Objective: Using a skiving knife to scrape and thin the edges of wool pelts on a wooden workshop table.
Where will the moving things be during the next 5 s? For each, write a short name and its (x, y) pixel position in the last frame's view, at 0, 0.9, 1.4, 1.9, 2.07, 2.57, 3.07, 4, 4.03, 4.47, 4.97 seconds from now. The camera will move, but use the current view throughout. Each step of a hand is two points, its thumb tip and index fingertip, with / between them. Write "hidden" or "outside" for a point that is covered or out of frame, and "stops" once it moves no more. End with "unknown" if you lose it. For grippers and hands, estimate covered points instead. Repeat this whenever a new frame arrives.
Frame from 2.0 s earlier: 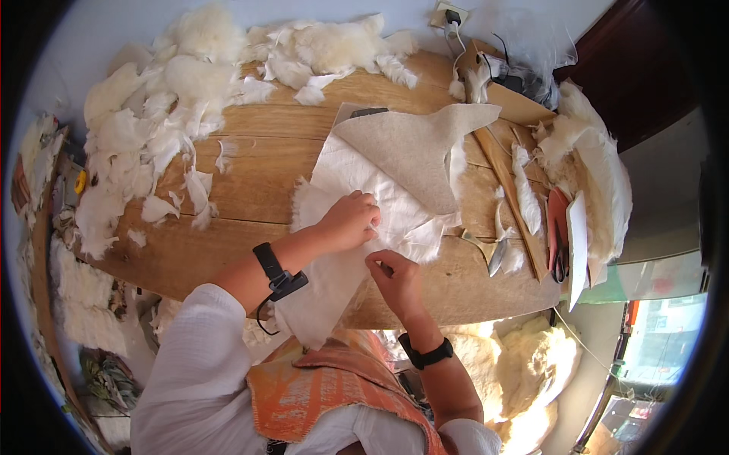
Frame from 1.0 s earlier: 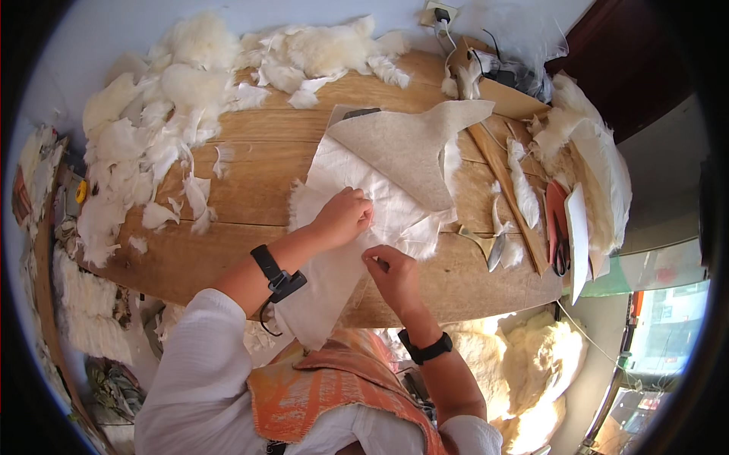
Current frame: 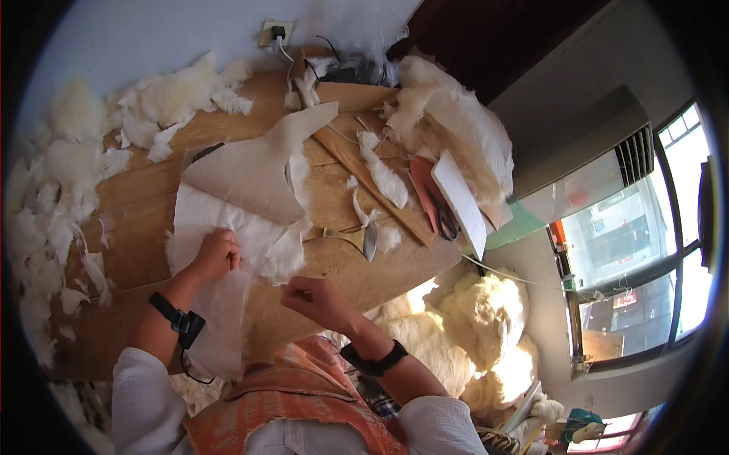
beige pattern template sheet: (257, 171) (257, 176) (237, 185) (240, 221) (242, 224) (255, 187) (230, 204) (229, 220) (228, 219) (219, 223) (236, 196)
large white wool pelt: (228, 233) (227, 249) (227, 249) (227, 249) (227, 249) (227, 249) (196, 290) (186, 292) (186, 290) (190, 293) (199, 282)
left hand: (228, 260)/(231, 267) (239, 167)/(225, 147) (198, 198)/(200, 186) (224, 264)/(224, 236) (237, 275)/(232, 242) (250, 229)/(243, 203) (259, 342)/(239, 337) (206, 330)/(207, 319) (207, 331)/(207, 320) (222, 348)/(223, 334) (214, 348)/(214, 331)
right hand: (286, 298)/(287, 294) (450, 192)/(453, 181) (404, 198)/(398, 186) (254, 149)/(250, 141) (244, 156)/(244, 148) (255, 118)/(253, 113) (270, 183)/(259, 172) (264, 366)/(255, 362) (263, 366)/(254, 362) (268, 362)/(260, 352) (330, 278)/(325, 266)

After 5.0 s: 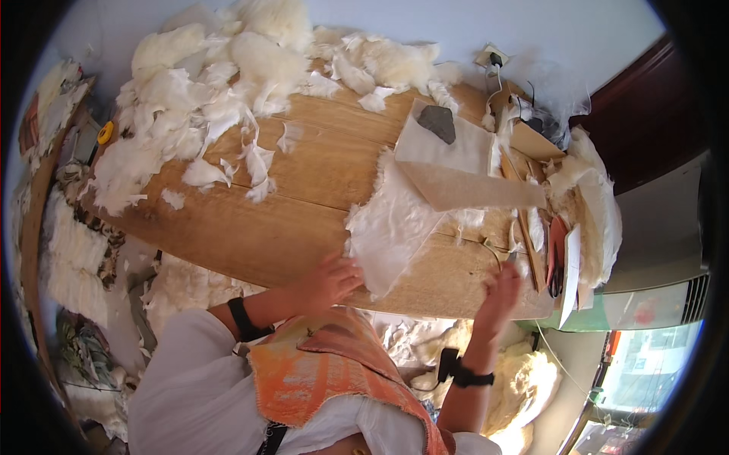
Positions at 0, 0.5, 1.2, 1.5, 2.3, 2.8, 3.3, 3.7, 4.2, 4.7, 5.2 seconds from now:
left hand: (349, 289)/(361, 275) (416, 196)/(428, 179) unknown
right hand: (497, 275)/(493, 265) (381, 280)/(377, 297) (430, 300)/(428, 292) (383, 264)/(379, 258) (416, 265)/(410, 253) (404, 267)/(402, 265) (391, 291)/(386, 275) (390, 286)/(393, 281) (429, 320)/(425, 304) (430, 249)/(444, 234) (411, 293)/(404, 282)

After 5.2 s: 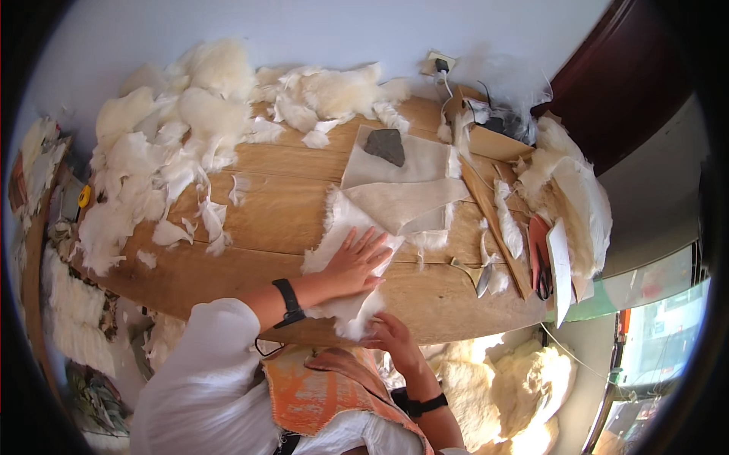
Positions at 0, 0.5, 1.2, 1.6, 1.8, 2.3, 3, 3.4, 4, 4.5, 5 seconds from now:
beige pattern template sheet: (399, 191) (400, 195) (376, 220) (367, 226) (367, 226) (369, 219) (359, 226) (369, 220) (378, 212) stops
large white wool pelt: (353, 256) (351, 260) (329, 266) (323, 271) (322, 272) (347, 270) (313, 272) (303, 272) (330, 279) (330, 279) (307, 253)
brass-handled skiving knife: (477, 276) (477, 276) (477, 276) (477, 276) (477, 276) (477, 276) (477, 276) (477, 276) (477, 276) (464, 272) (437, 209)
left hand: (380, 279)/(390, 248) (375, 208)/(372, 201) (333, 333)/(339, 331) (307, 325)/(310, 314) (309, 308)/(307, 291) (317, 318)/(317, 301) (330, 360)/(338, 351) (313, 316)/(316, 310) (348, 300)/(354, 278) (320, 280)/(322, 257) (340, 200)/(340, 193)
right hand: (376, 327)/(370, 315) (382, 347)/(380, 337) (377, 311)/(381, 299) (365, 313)/(379, 299) (345, 327)/(352, 307) (377, 307)/(374, 299) (372, 320)/(374, 310) (353, 345)/(356, 340) (456, 294)/(457, 288) (466, 280)/(467, 269) (451, 199)/(444, 196)

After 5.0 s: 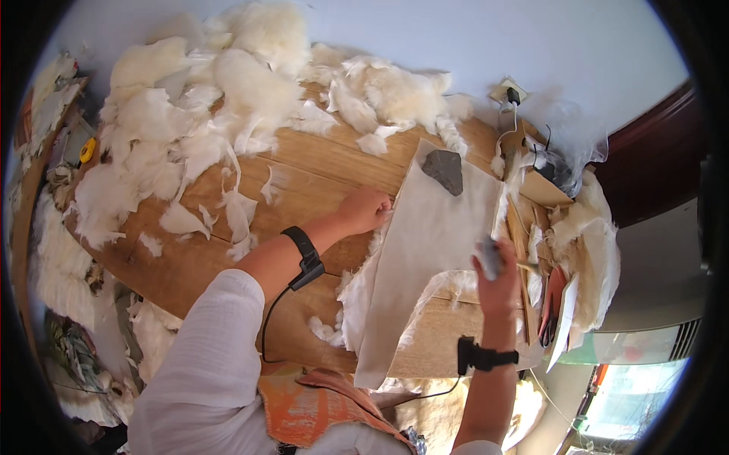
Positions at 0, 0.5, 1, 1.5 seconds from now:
large white wool pelt: (360, 290) (352, 279) (353, 276) (355, 289)
brass-handled skiving knife: (490, 257) (411, 224) (407, 218) (403, 233)
right hand: (505, 250)/(499, 245) (408, 213)/(401, 213) (404, 205)/(400, 207) (400, 222)/(396, 223)

